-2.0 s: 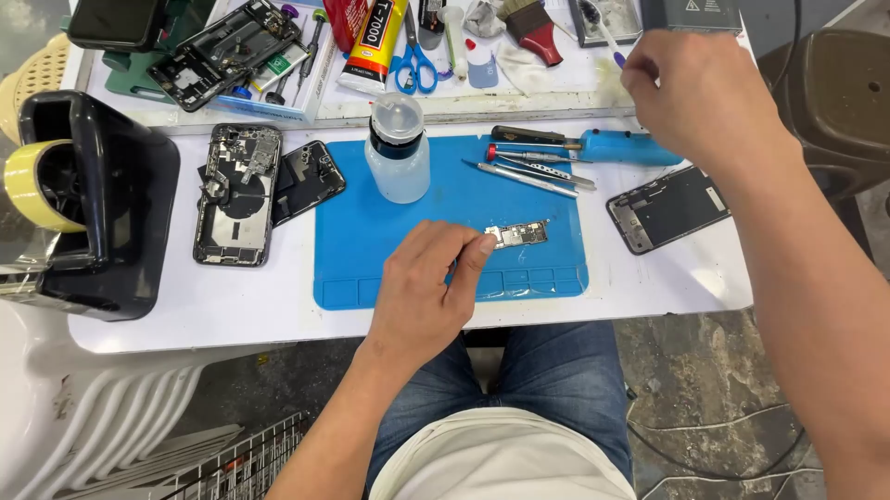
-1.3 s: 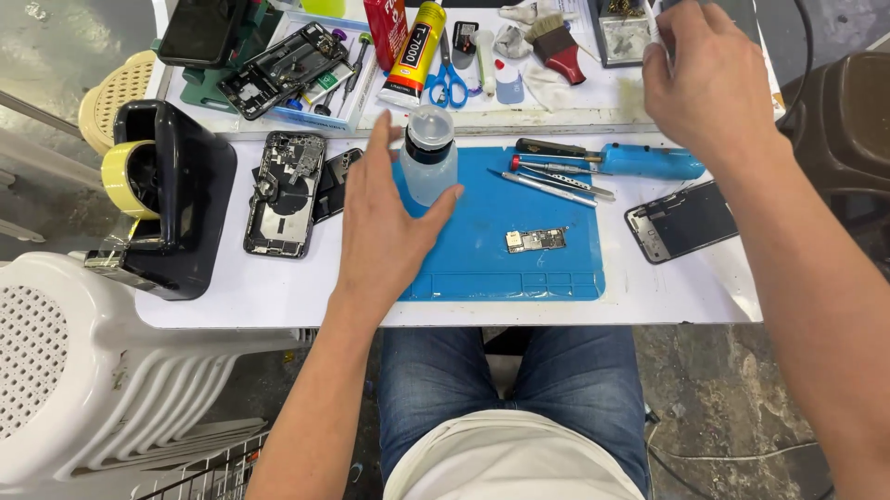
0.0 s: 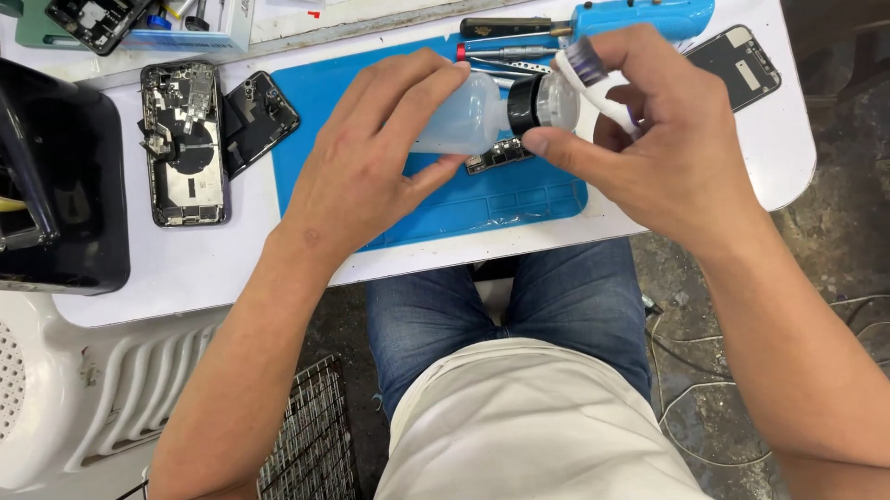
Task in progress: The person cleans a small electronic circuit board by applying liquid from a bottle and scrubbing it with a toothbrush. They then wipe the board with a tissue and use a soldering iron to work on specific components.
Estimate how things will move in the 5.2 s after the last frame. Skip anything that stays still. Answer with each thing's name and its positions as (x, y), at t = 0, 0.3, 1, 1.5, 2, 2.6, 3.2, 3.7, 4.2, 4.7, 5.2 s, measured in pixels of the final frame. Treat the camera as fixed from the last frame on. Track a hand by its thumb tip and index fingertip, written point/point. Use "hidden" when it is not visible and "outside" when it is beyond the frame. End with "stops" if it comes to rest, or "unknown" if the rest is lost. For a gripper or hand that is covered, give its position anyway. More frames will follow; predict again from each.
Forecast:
translucent plastic bottle: (453, 115) (466, 106) (427, 105) (429, 106) (429, 105) (441, 112) (450, 99) (451, 100) (435, 97) stops
black-collared pump cap with tube and flip lid: (540, 106) (545, 99) (632, 83) (596, 106) (565, 109) (576, 67) (559, 78) (551, 64) (627, 82) (607, 104) (611, 109)
white and purple toothbrush: (612, 106) (617, 129) (701, 110) (644, 122) (620, 160) (649, 107) (644, 119) (630, 93) (689, 117) (651, 142) (659, 150)
left hand: (464, 140)/(460, 71) (474, 126)/(472, 57) (445, 131)/(424, 57) (446, 134)/(428, 60) (446, 133)/(431, 57) (457, 140)/(442, 61) (484, 125)/(440, 62) (477, 128)/(438, 59) (458, 129)/(421, 54) stops
right hand: (534, 127)/(573, 70) (543, 126)/(569, 67) (621, 107)/(662, 50) (584, 127)/(624, 62) (561, 133)/(580, 64) (564, 98)/(612, 53) (546, 116)/(579, 36) (548, 93)/(571, 14) (622, 102)/(656, 27) (595, 131)/(629, 53) (602, 133)/(635, 55)

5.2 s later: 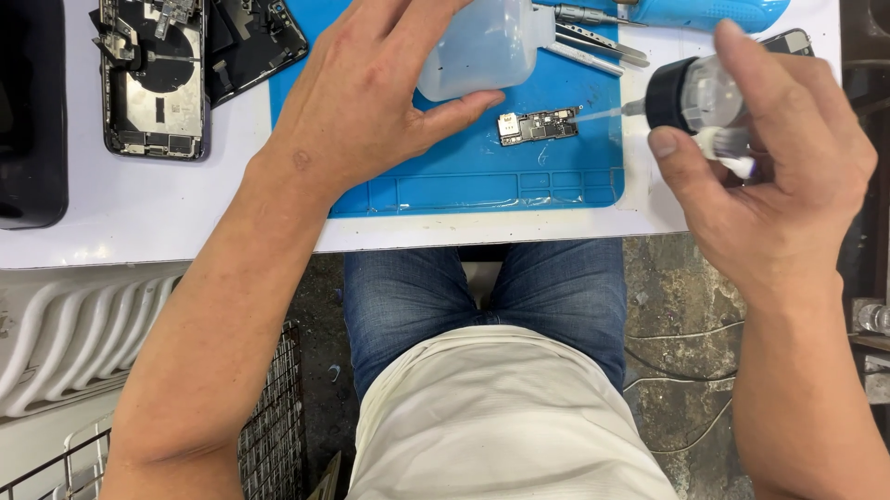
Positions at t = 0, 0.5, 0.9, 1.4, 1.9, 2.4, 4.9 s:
translucent plastic bottle: (480, 49) (486, 51) (502, 56) (515, 56) (476, 36) (471, 39) (467, 35)
black-collared pump cap with tube and flip lid: (688, 96) (759, 55) (641, 39) (650, 29) (737, 51) (698, 83) (687, 98)
white and purple toothbrush: (730, 150) (815, 127) (699, 105) (743, 89) (807, 114) (753, 136) (745, 146)
left hand: (494, 89)/outside (499, 98)/outside (519, 105)/outside (532, 104)/(515, 2) (489, 79)/outside (486, 80)/outside (483, 75)/outside
right hand: (665, 122)/(733, 37) (720, 102)/(821, 1) (626, 77)/outside (633, 68)/outside (714, 81)/outside (679, 106)/(738, 26) (666, 122)/(721, 38)

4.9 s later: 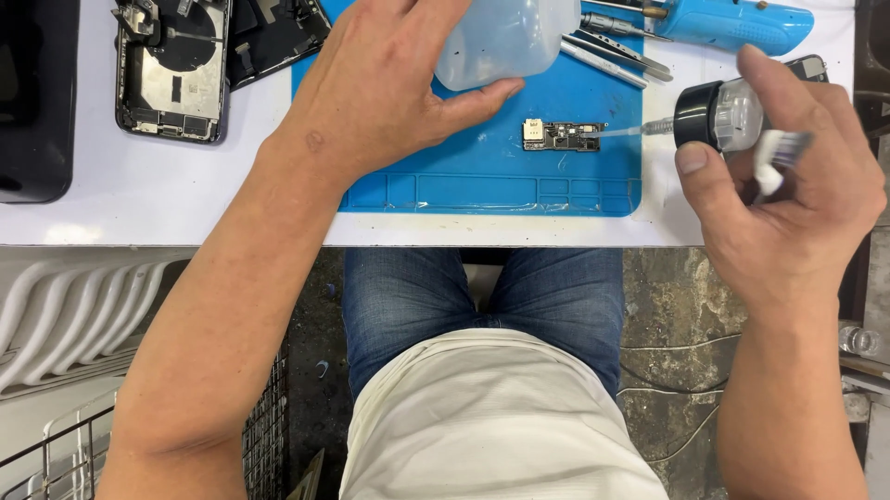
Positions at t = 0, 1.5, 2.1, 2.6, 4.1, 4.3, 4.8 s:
translucent plastic bottle: (501, 39) (527, 62) (853, 281) outside (816, 365) (803, 350) (804, 357)
black-collared pump cap with tube and flip lid: (715, 117) (630, 30) outside outside (867, 364) (848, 348) (848, 361)
white and purple toothbrush: (769, 167) outside outside outside outside outside (872, 420)
left hand: (512, 80)/outside (542, 126)/outside (827, 329)/outside outside (830, 404)/(849, 339) (821, 383)/(853, 329) (806, 376)/(869, 355)
right hand: (691, 138)/(753, 60) (635, 84)/outside outside outside outside outside (874, 430)/(867, 402)

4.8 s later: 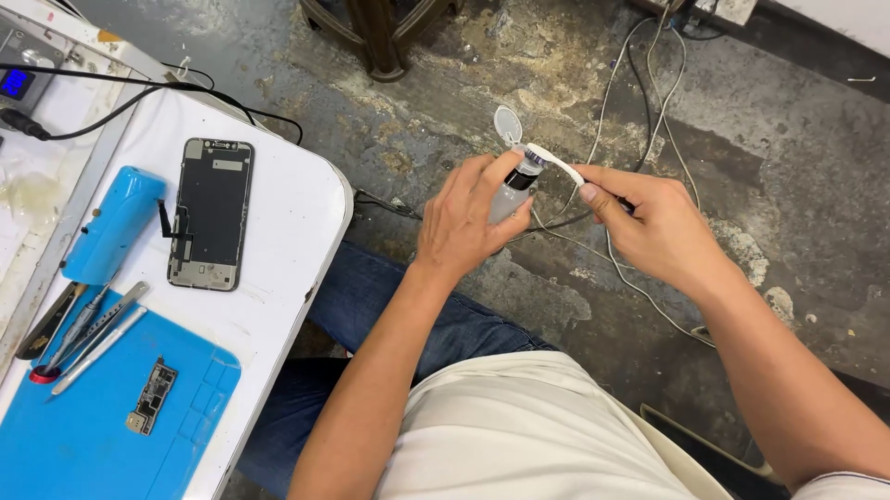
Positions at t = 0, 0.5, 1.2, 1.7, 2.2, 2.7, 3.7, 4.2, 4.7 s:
translucent plastic bottle: (506, 203) (507, 206) (505, 208) (499, 206) (504, 201) (506, 200) outside outside hidden
black-collared pump cap with tube and flip lid: (526, 168) (525, 175) (524, 178) (513, 179) (518, 172) (522, 171) outside outside outside
white and purple toothbrush: (583, 182) (578, 194) (578, 200) (573, 203) (579, 198) (582, 197) hidden hidden (570, 177)
left hand: (531, 202)/(520, 155) (533, 204)/(525, 161) (532, 205)/(522, 169) (527, 205)/(505, 180) (531, 198)/(507, 175) (532, 195)/(516, 167) outside outside outside
right hand: (588, 190)/(569, 172) (584, 199)/(567, 194) (583, 209)/(567, 192) (581, 213)/(563, 190) (591, 214)/(569, 184) (592, 212)/(571, 182) unknown

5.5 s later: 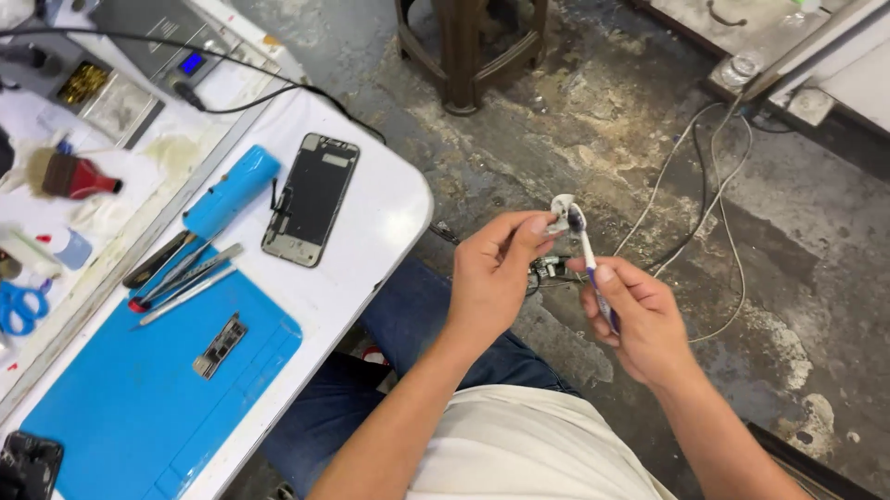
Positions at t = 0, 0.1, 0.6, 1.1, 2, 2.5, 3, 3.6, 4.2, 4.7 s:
white and purple toothbrush: (591, 265) (585, 268) (551, 247) (545, 242) (547, 238) (547, 239) (547, 248) (611, 241) (579, 232) (611, 231)
small crumpled tissue: (560, 211) (556, 219) (536, 206) (535, 202) (535, 203) (529, 207) (529, 206) (557, 235) (5, 218) (31, 231)
left hand: (540, 222)/(547, 210) (550, 226)/(547, 208) (534, 205)/(530, 198) (536, 198)/(535, 195) (540, 203)/(530, 197) (536, 202)/(532, 202) (533, 199)/(528, 199) (537, 239)/(537, 217) outside (126, 377)/(125, 348)
right hand: (603, 267)/(576, 265) (592, 269)/(566, 266) (555, 254)/(536, 246) (550, 242)/(533, 239) (549, 245)/(536, 238) (549, 243)/(542, 233) (549, 250)/(540, 240) (612, 257)/(590, 248) (581, 236)/(563, 238) (605, 211)/(587, 218)

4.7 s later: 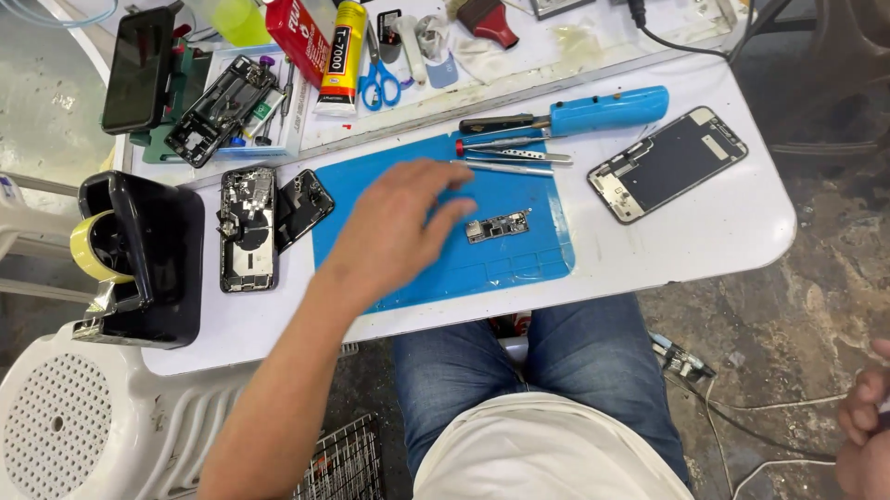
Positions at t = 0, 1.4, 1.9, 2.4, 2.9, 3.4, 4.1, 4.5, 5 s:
white and purple toothbrush: (883, 406) outside outside outside outside outside outside outside outside
small circuit board: (498, 226) (785, 208) outside outside outside stops
left hand: (471, 204)/(471, 180) (796, 229)/(794, 205) outside outside outside outside stops
right hand: outside/(864, 373) outside outside outside outside outside outside outside outside

